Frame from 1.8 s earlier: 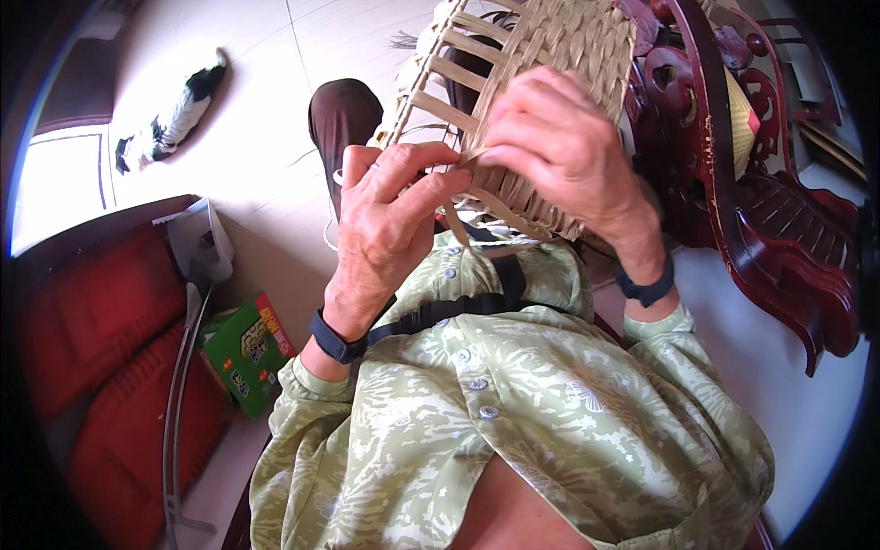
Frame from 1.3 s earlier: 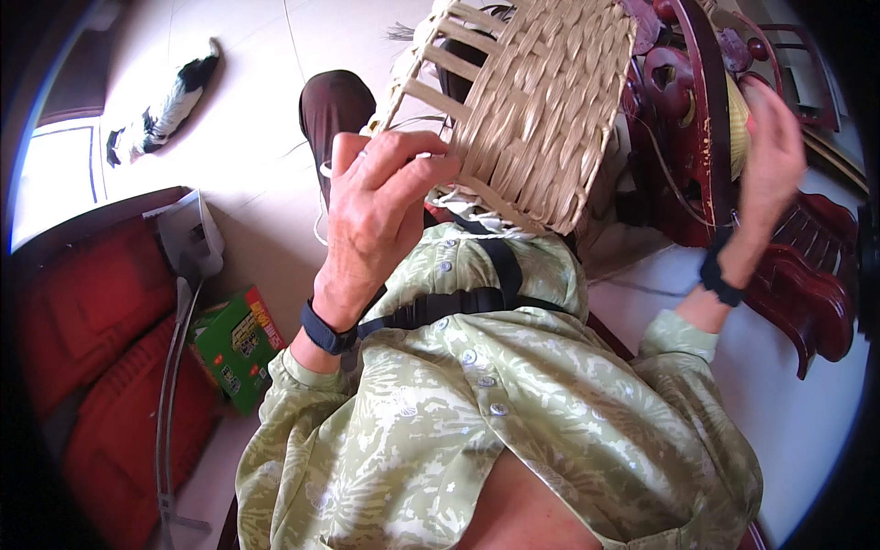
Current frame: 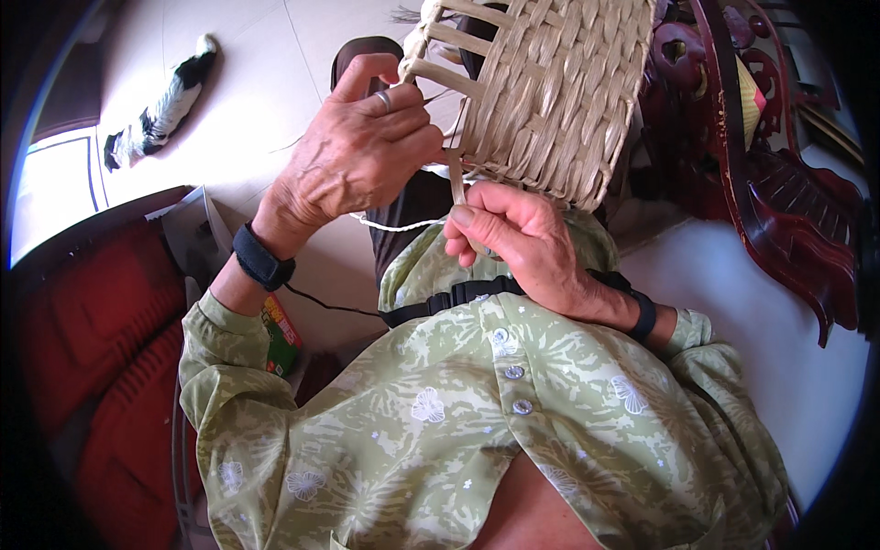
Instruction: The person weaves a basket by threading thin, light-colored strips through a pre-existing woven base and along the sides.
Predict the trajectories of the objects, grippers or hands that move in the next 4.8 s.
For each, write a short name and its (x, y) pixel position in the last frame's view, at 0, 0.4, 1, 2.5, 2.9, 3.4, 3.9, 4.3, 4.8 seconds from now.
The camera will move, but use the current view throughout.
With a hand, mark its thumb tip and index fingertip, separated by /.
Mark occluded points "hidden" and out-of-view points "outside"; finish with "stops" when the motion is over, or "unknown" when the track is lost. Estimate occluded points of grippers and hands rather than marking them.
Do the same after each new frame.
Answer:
woven basket: (533, 89) outside (407, 19) (361, 93) (364, 88) (350, 82) (337, 90) (328, 96) (320, 97)
thin beige weaving strip: (457, 181) (550, 11) (463, 122) (444, 185) (415, 170) (392, 175) (414, 154) (381, 163) (305, 88)
left hand: (432, 152)/(423, 141) outside (433, 103)/(421, 112) (414, 178)/(409, 190) (410, 169)/(398, 168) (394, 176)/(379, 161) (413, 168)/(383, 138) (395, 188)/(372, 179) (383, 159)/(378, 143)
right hand: (459, 209)/(459, 236) (566, 34)/(546, 68) (484, 143)/(482, 153) (446, 200)/(452, 183) (429, 168)/(414, 148) (413, 167)/(418, 160) (401, 167)/(420, 155) (385, 155)/(407, 179) unknown

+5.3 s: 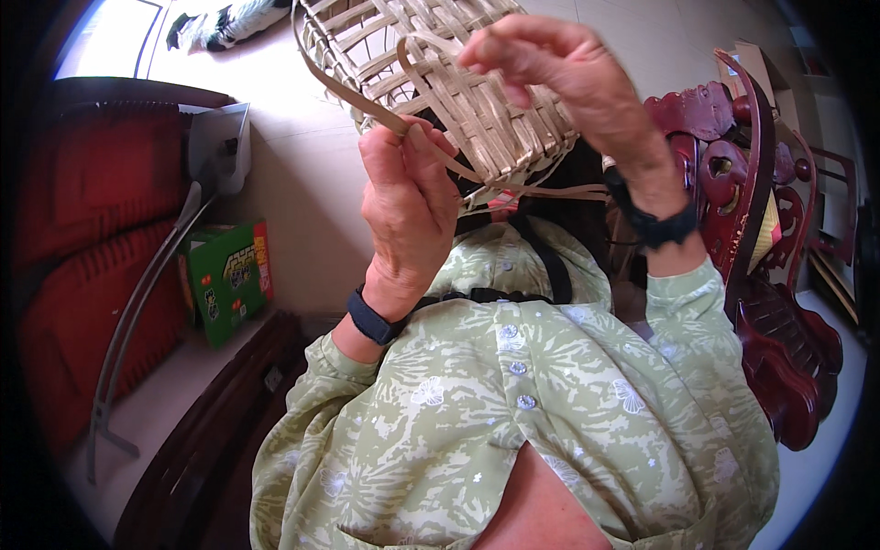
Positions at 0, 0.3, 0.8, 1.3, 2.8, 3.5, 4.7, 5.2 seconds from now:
woven basket: (443, 89) (443, 89) (443, 89) (443, 89) (440, 76) (475, 121) (473, 117) (466, 125)
thin beige weaving strip: (360, 102) (390, 99) (490, 41) outside (517, 163) (527, 276) (468, 172) (486, 171)
left hand: (420, 138)/(416, 128) (429, 144)/(427, 140) (458, 35)/(482, 21) (424, 92)/(417, 72) (450, 130)/(441, 132) (469, 196)/(463, 193) (436, 128)/(441, 119) (458, 183)/(461, 156)
right hand: (494, 41)/(468, 55) (452, 69)/(439, 73) (511, 37)/(482, 56) (570, 33)/(538, 80) (502, 106)/(503, 92) (503, 188)/(508, 181) (479, 166)/(498, 176) (493, 153)/(496, 184)

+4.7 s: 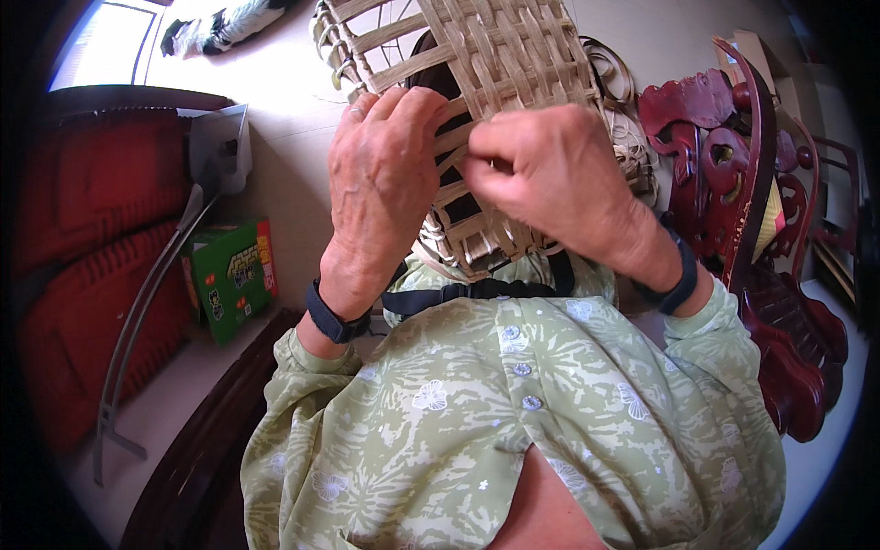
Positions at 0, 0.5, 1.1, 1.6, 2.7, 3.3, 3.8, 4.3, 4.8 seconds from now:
woven basket: (467, 103) (457, 112) (466, 116) (476, 127) (481, 143) (482, 147) (487, 124) (473, 121) (473, 121)
thin beige weaving strip: (465, 158) (482, 155) (481, 267) (485, 274) (480, 81) (440, 92) (553, 83) (504, 118) (457, 109)
left hand: (431, 116)/(436, 107) (454, 170)/(456, 142) (462, 166)/(462, 143) (459, 159)/(458, 140) (467, 161)/(464, 143) (463, 145)/(450, 142) (480, 144)/(466, 138) (456, 138)/(451, 109) (440, 138)/(435, 119)
right hand: (476, 151)/(495, 162) (488, 137)/(493, 168) (480, 147)/(495, 171) (486, 127)/(470, 146) (474, 133)/(464, 126) (496, 101)/(491, 105) outside (522, 125)/(534, 144) (463, 117)/(487, 134)

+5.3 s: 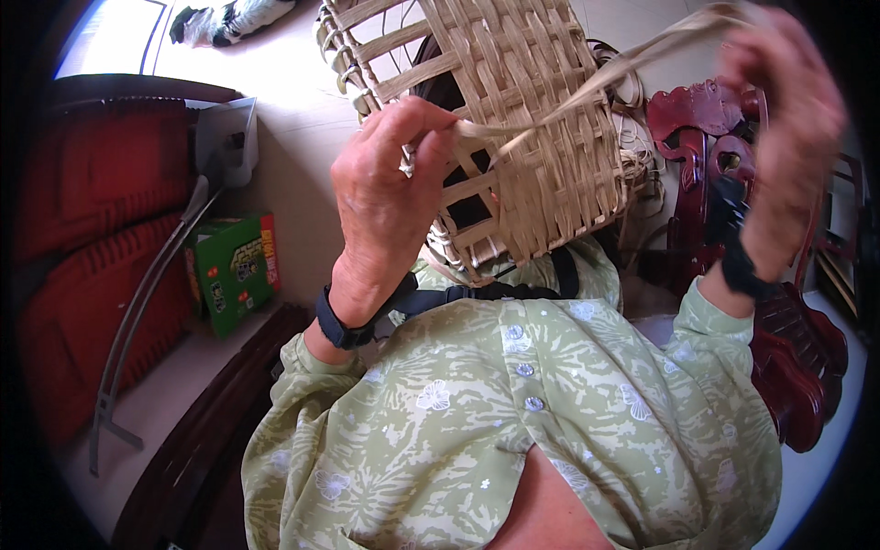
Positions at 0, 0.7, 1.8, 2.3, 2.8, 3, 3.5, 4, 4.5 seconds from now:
woven basket: (484, 121) (474, 116) (476, 112) (471, 111) (475, 108) (470, 109) (470, 115) (483, 127) (480, 114)
thin beige weaving strip: (591, 85) (465, 132) (463, 115) (465, 124) (478, 132) (467, 118) (491, 170) (507, 164) (498, 201)
left hand: (445, 133)/(442, 124) (436, 129)/(429, 105) (454, 118)/(436, 112) (443, 128)/(432, 114) (447, 123)/(439, 104) (446, 124)/(436, 109) (440, 118)/(417, 96) (445, 109)/(427, 91) (440, 120)/(438, 85)
right hand: (749, 43)/(728, 29) (481, 141)/(506, 118) (495, 129)/(488, 108) (483, 137)/(495, 117) (491, 139)/(506, 137) (485, 121)/(494, 118) (444, 98)/(441, 81) (478, 105)/(477, 108) (469, 109)/(467, 89)

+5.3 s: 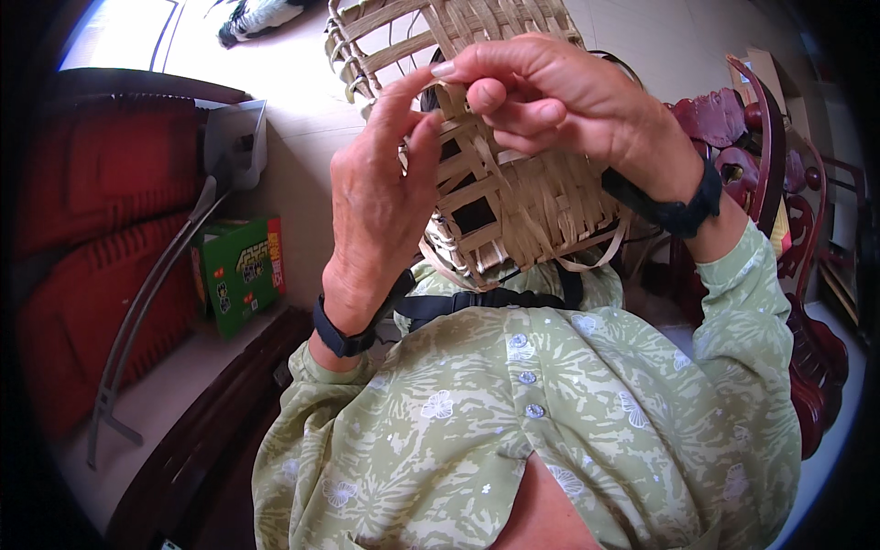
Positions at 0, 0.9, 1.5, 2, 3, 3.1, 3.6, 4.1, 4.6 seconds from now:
woven basket: (488, 131) (497, 132) (497, 132) (501, 111) (497, 111) (497, 111) (497, 111) (499, 117) (501, 122)
thin beige weaving strip: (481, 144) (442, 85) (415, 60) (581, 83) (464, 7) (471, 5) (483, 13) (449, 88) (518, 92)
left hand: (431, 120)/(428, 79) (438, 104)/(429, 102) (435, 104)/(427, 103) (456, 99)/(441, 86) (420, 36)/(417, 55) (421, 37)/(420, 46) (433, 61)/(425, 55) (420, 57)/(404, 39) (431, 51)/(417, 42)
right hand: (461, 61)/(451, 89) (455, 101)/(454, 100) (460, 43)/(470, 46) (694, 7)/(647, 12) (512, 16)/(538, 44) (529, 19)/(554, 48) outside/(483, 8) (437, 31)/(449, 32) (454, 28)/(477, 54)

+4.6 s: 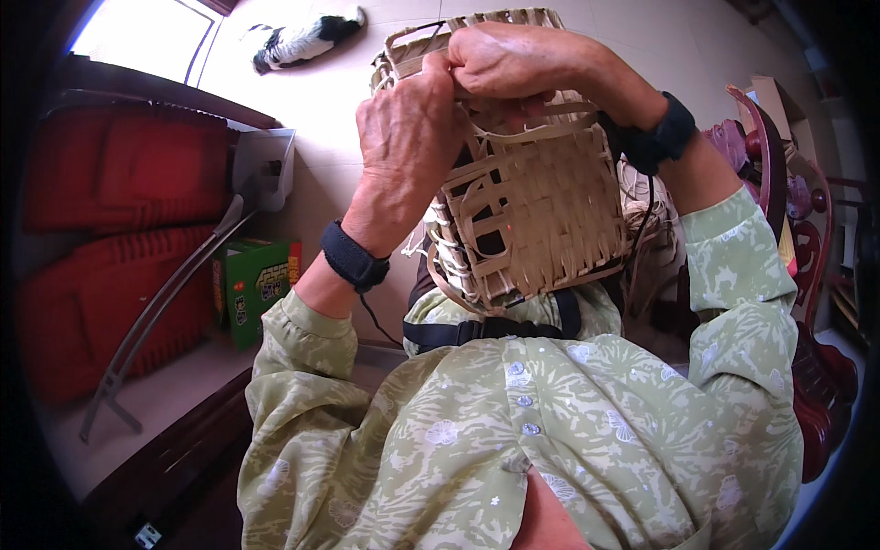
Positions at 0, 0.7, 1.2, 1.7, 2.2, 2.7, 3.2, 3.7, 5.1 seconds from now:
woven basket: (506, 162) (506, 164) (501, 162) (503, 163) (503, 157) (505, 158) (488, 162) (496, 164) (504, 161)
thin beige weaving strip: (523, 135) (476, 102) (508, 120) (521, 125) (523, 156) (529, 133) (503, 132) (467, 109) (461, 96)
left hand: (448, 97)/(436, 89) (453, 104)/(439, 97) (433, 92)/(425, 89) (451, 95)/(428, 81) (420, 56)/(414, 52) (432, 66)/(435, 44) (435, 85)/(430, 54) (450, 93)/(462, 60) (444, 85)/(452, 56)
right hand: (466, 78)/(486, 101) (488, 111)/(512, 119) (453, 58)/(450, 46) (448, 88)/(480, 104) (457, 97)/(475, 124) (443, 39)/(446, 72) (501, 133)/(541, 122) (482, 111)/(496, 127) (468, 89)/(483, 87)

